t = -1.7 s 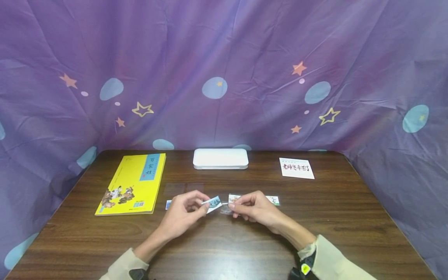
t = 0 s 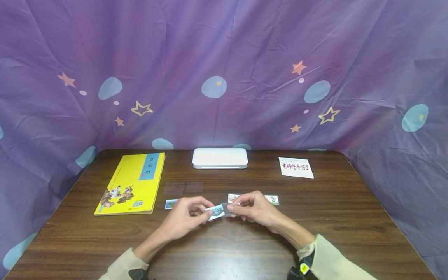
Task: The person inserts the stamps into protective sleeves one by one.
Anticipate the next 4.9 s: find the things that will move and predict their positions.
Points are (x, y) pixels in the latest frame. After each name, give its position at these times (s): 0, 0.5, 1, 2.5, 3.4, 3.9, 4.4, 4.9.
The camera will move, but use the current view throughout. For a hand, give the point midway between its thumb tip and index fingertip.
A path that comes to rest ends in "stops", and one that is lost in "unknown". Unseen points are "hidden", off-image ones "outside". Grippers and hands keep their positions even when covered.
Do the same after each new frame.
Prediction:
teal landscape stamp: (216, 212) (219, 215) (221, 214) (223, 210) stops
right hand: (235, 207) (234, 210) (233, 209) (232, 207) (229, 203) (227, 210) stops

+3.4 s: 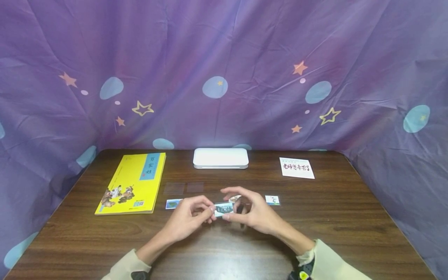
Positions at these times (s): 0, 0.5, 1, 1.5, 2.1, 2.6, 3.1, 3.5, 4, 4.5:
clear plastic sleeve: (226, 209) (227, 209) (228, 209) (228, 209) (228, 209) (229, 208) (229, 210) (229, 211) (227, 215) (217, 207)
right hand: (230, 203) (227, 210) (228, 209) (228, 210) (227, 210) (228, 209) (228, 211) (227, 212) (226, 214) (225, 203)

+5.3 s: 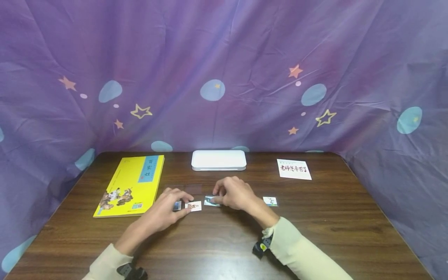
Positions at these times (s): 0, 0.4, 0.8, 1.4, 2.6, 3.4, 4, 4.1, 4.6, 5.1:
white stamp with brown figure: (193, 206) (193, 208) (192, 208) (194, 207) (196, 201) (216, 198) (218, 201) (217, 201) (219, 205) (220, 207)
clear plastic sleeve: (193, 189) (193, 189) (193, 189) (193, 189) (203, 176) (231, 201) (232, 202) (232, 203) (233, 204) (232, 207)
left hand: (200, 203) (199, 203) (199, 205) (200, 204) (204, 197) (222, 197) (223, 200) (223, 200) (224, 204) (226, 206)
right hand: (220, 197) (219, 197) (218, 196) (202, 185) (210, 177) (241, 203) stops

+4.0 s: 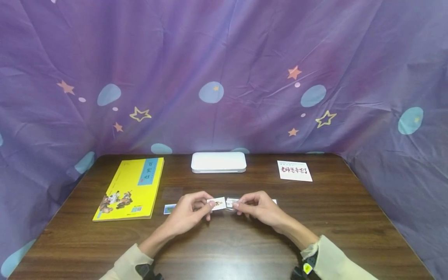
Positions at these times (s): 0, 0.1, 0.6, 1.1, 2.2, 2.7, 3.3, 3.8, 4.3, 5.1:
white stamp with brown figure: (217, 204) (217, 204) (218, 208) (220, 210) (223, 213) (222, 214) (219, 209) (221, 209) (222, 209) (224, 205)
left hand: (223, 202) (223, 202) (224, 207) (226, 209) (228, 212) (229, 213) (226, 209) (226, 209) (227, 209) (225, 205)

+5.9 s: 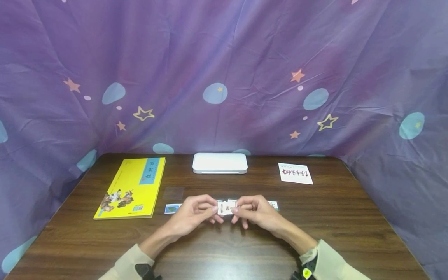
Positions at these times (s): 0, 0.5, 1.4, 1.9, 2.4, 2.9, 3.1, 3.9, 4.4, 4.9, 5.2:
white stamp with brown figure: (226, 208) (212, 205) (192, 200) stops
blue stamp with white border: (172, 208) (172, 208) (172, 208) (173, 208) (173, 207) (171, 201) (171, 200) (180, 201) (208, 195) (217, 202) (219, 204)
clear plastic sleeve: (227, 208) (213, 205) (193, 200) stops
clear plastic sleeve: (174, 193) (174, 193) (174, 193) (174, 193) (175, 193) (173, 184) (177, 187) (191, 180) (224, 191) (245, 194) (240, 202)
left hand: (226, 207) (211, 204) (181, 203) (181, 206) (181, 206) (179, 195) (179, 194) (189, 196) (215, 190) (223, 197) (223, 199)
right hand: (239, 210) (220, 202) (203, 197) (189, 190) (187, 193) (187, 186) (184, 184) (201, 183) (237, 202) (252, 206) (250, 213)

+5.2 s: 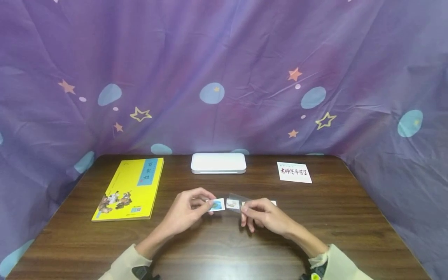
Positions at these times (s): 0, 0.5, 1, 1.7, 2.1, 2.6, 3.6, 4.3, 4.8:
blue stamp with white border: (217, 205) (219, 211) (219, 211) (221, 210) (223, 212) (222, 215) (225, 218) stops
clear plastic sleeve: (238, 203) (236, 215) (238, 215) (237, 214) (237, 214) (237, 213) (239, 218) stops
left hand: (222, 199) (225, 205) (224, 206) (225, 205) (226, 206) (227, 208) (229, 213) (232, 215) (229, 211)

